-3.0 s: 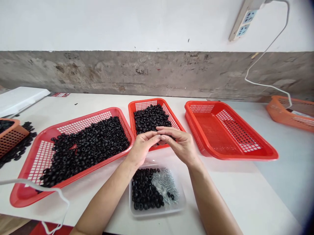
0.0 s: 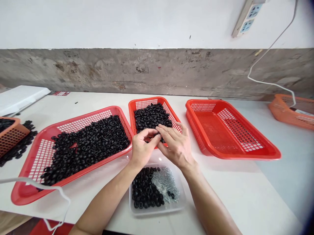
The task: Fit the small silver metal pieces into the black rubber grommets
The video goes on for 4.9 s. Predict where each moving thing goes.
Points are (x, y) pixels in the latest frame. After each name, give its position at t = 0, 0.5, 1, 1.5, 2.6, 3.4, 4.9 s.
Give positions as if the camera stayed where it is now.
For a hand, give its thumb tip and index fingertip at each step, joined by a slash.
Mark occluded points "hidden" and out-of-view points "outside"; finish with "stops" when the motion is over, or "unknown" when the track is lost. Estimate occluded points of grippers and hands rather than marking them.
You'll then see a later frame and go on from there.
left hand: (162, 135)/(160, 133) (163, 135)/(162, 136) (165, 136)/(165, 135) (163, 136)/(162, 134) (167, 137)/(167, 137) stops
right hand: (158, 136)/(154, 128) (158, 140)/(154, 129) (163, 133)/(160, 132) (156, 138)/(155, 128) (161, 138)/(158, 134) (167, 135)/(161, 134) (163, 138)/(159, 136)

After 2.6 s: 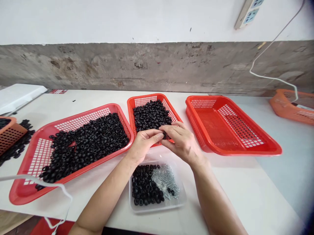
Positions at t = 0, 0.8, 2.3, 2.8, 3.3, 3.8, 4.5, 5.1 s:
left hand: (166, 135)/(167, 134) (165, 134)/(166, 133) (166, 135)/(166, 135) (161, 133)/(163, 138) (166, 139)/(165, 135) (166, 135)/(166, 137) (147, 121)/(147, 118) (147, 124)/(148, 121)
right hand: (161, 136)/(157, 132) (167, 132)/(160, 131) (162, 135)/(158, 134) (158, 137)/(156, 130) (159, 136)/(156, 131) (160, 137)/(155, 129) (171, 125)/(169, 118) (158, 174)/(152, 178)

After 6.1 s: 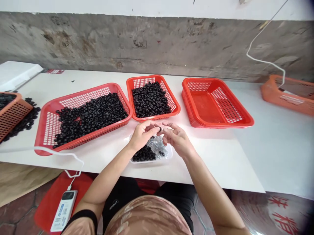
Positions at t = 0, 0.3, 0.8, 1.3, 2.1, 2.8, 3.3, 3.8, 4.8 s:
black rubber grommet: (159, 129) (153, 124) (149, 127) (145, 124) (144, 124) (145, 129) (148, 129) stops
left hand: (160, 128)/(161, 127) (155, 124)/(155, 123) (151, 129)/(153, 126) (145, 125)/(148, 123) (144, 126)/(148, 123) (148, 130)/(151, 129) (148, 131)/(153, 125) (150, 133)/(157, 128) (152, 131)/(153, 128)
right hand: (164, 129)/(162, 126) (166, 144)/(165, 148) (163, 140)/(163, 144) (163, 142)/(163, 145) (153, 141)/(153, 142) (150, 131)/(149, 134) (157, 128)/(156, 135) (154, 131)/(157, 139) (159, 144)/(161, 150)

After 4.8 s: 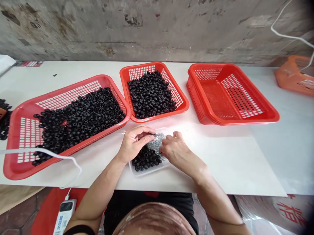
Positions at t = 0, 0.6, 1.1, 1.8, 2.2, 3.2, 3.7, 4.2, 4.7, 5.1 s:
black rubber grommet: (153, 135) (153, 136) (154, 136) (154, 136) (154, 135) (156, 138) (158, 142) (157, 140) (156, 138) (158, 141)
small black rubber ring: hidden (160, 142) (160, 138) (160, 133) (157, 135) hidden hidden hidden hidden hidden
left hand: (156, 138)/(157, 133) (155, 136)/(156, 135) (157, 139)/(157, 138) (157, 140)/(159, 135) (156, 139)/(157, 128) (158, 137)/(158, 136) (159, 141)/(159, 145) (158, 141)/(162, 140) (158, 139)/(159, 140) (160, 141)/(161, 142)
right hand: (164, 149)/(167, 156) (159, 144)/(160, 144) (161, 139)/(154, 136) (162, 134)/(158, 132) (162, 136)/(155, 133) (155, 138)/(154, 133) (153, 141)/(154, 133) (159, 143)/(150, 136) (157, 141)/(151, 132) (155, 141)/(152, 133)

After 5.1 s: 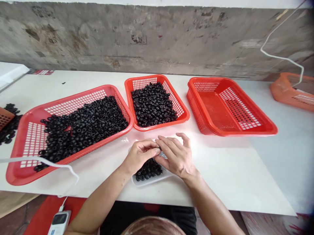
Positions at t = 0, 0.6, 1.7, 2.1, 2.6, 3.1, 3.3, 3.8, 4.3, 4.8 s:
left hand: (162, 150)/(163, 151) (164, 153)/(166, 155) (162, 149)/(165, 150) (158, 149)/(162, 150) (159, 148)/(165, 152) (159, 148)/(159, 154) (160, 148)/(158, 156) (162, 150)/(164, 149) (164, 150)/(166, 147) (158, 150)/(159, 149)
right hand: (157, 150)/(154, 142) (158, 151)/(156, 143) (163, 148)/(156, 145) (155, 150)/(154, 139) (155, 150)/(155, 142) (154, 151)/(155, 141) (155, 151)/(155, 142) (158, 150)/(158, 140) (158, 150)/(158, 141) (162, 151)/(155, 141)

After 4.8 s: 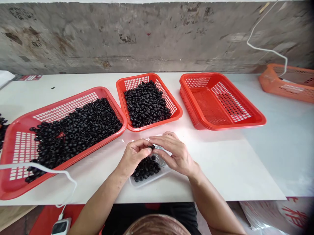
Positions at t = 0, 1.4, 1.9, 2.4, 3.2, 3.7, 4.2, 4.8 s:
black rubber grommet: (152, 148) (152, 145) (152, 145) (152, 143) (149, 143) (146, 143) (142, 142) (145, 144)
left hand: (152, 150)/(154, 148) (154, 145)/(155, 145) (152, 147)/(152, 145) (154, 146)/(152, 140) (150, 145)/(151, 142) (147, 145)/(148, 142) (144, 142)/(143, 140) (146, 143)/(148, 141)
right hand: (155, 151)/(148, 141) (158, 144)/(151, 143) (154, 147)/(149, 143) (158, 143)/(152, 140) (155, 144)/(153, 145) (151, 145)/(148, 148) (144, 147)/(139, 138) (141, 144)/(141, 135)

